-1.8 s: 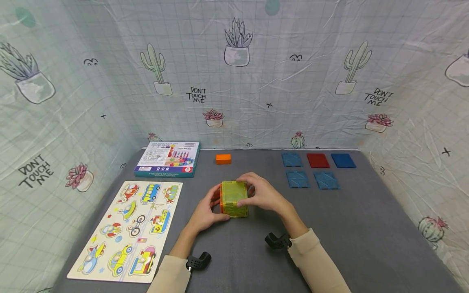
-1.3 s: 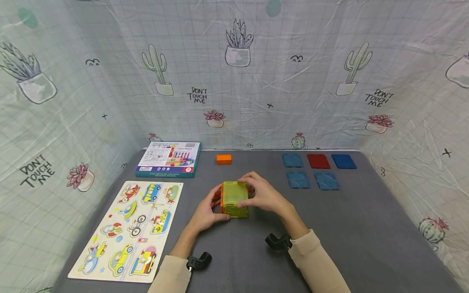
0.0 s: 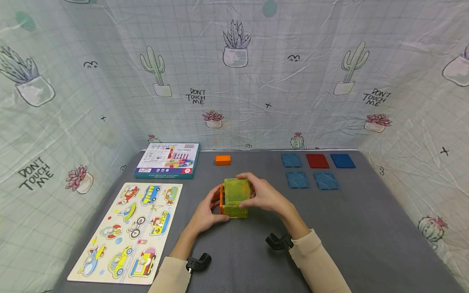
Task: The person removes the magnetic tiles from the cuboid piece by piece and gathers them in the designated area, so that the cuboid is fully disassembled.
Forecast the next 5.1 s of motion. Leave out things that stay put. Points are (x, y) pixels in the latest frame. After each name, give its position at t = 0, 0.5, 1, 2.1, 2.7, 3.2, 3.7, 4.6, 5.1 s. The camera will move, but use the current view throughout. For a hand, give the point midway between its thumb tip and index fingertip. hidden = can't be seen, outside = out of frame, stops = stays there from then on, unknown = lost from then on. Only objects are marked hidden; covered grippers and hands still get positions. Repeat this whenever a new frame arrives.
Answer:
yellow square magnetic tile: (237, 192) (243, 183) (249, 175) (271, 161) (301, 163) (327, 164) (344, 169) (352, 178) (352, 179)
right hand: (237, 192) (244, 179) (254, 170) (280, 158) (311, 158) (338, 161) (356, 167) (362, 178) (363, 181)

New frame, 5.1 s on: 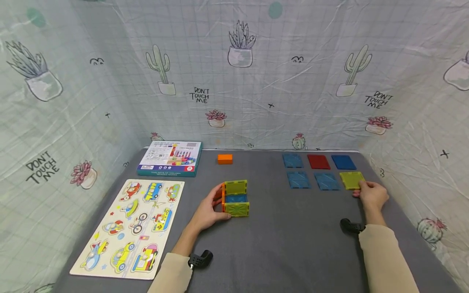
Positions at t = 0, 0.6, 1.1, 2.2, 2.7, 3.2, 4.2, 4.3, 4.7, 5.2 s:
right hand: (363, 182) (362, 183) (368, 186) (361, 166) (343, 153) (325, 152) (279, 166) (276, 168) (264, 175) (249, 194)

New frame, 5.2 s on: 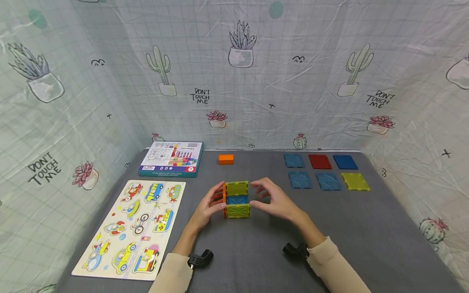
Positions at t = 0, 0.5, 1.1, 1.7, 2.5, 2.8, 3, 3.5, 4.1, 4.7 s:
yellow square magnetic tile: (238, 211) (238, 211) (239, 212) (242, 210) (247, 206) (258, 199) (263, 198) (283, 195) (300, 200) (306, 203)
right hand: (249, 195) (245, 212) (247, 216) (249, 214) (255, 207) (264, 200) (270, 197) (291, 192) (308, 196) (315, 201)

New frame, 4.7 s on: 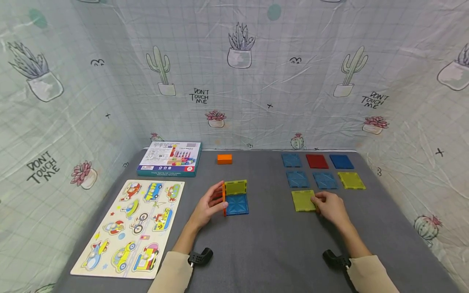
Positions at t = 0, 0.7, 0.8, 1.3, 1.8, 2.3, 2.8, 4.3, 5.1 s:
right hand: (312, 199) (313, 201) (313, 201) (314, 196) (306, 185) (288, 176) (268, 177) (242, 189) (243, 187)

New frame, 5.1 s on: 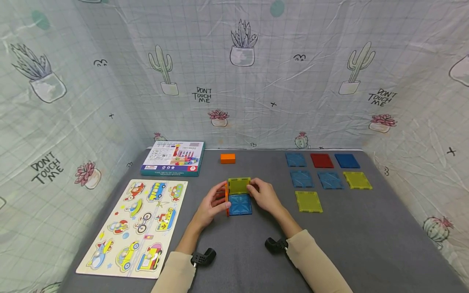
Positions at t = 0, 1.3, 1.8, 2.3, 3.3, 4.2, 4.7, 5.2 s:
yellow square magnetic tile: (239, 186) (257, 173) (275, 173) (298, 174) (343, 192) (345, 207) stops
right hand: (246, 187) (262, 176) (282, 172) (306, 173) (354, 190) (355, 204) stops

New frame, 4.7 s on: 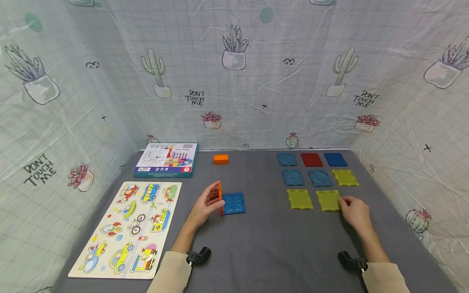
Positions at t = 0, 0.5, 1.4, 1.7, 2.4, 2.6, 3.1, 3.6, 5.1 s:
blue square magnetic tile: (234, 203) (234, 203) (234, 203) (234, 203) (234, 203) (234, 203) (234, 203) (234, 203) (245, 203)
right hand: (341, 200) (340, 200) (341, 194) (337, 184) (311, 171) (303, 169) (281, 171) (268, 176) (251, 201)

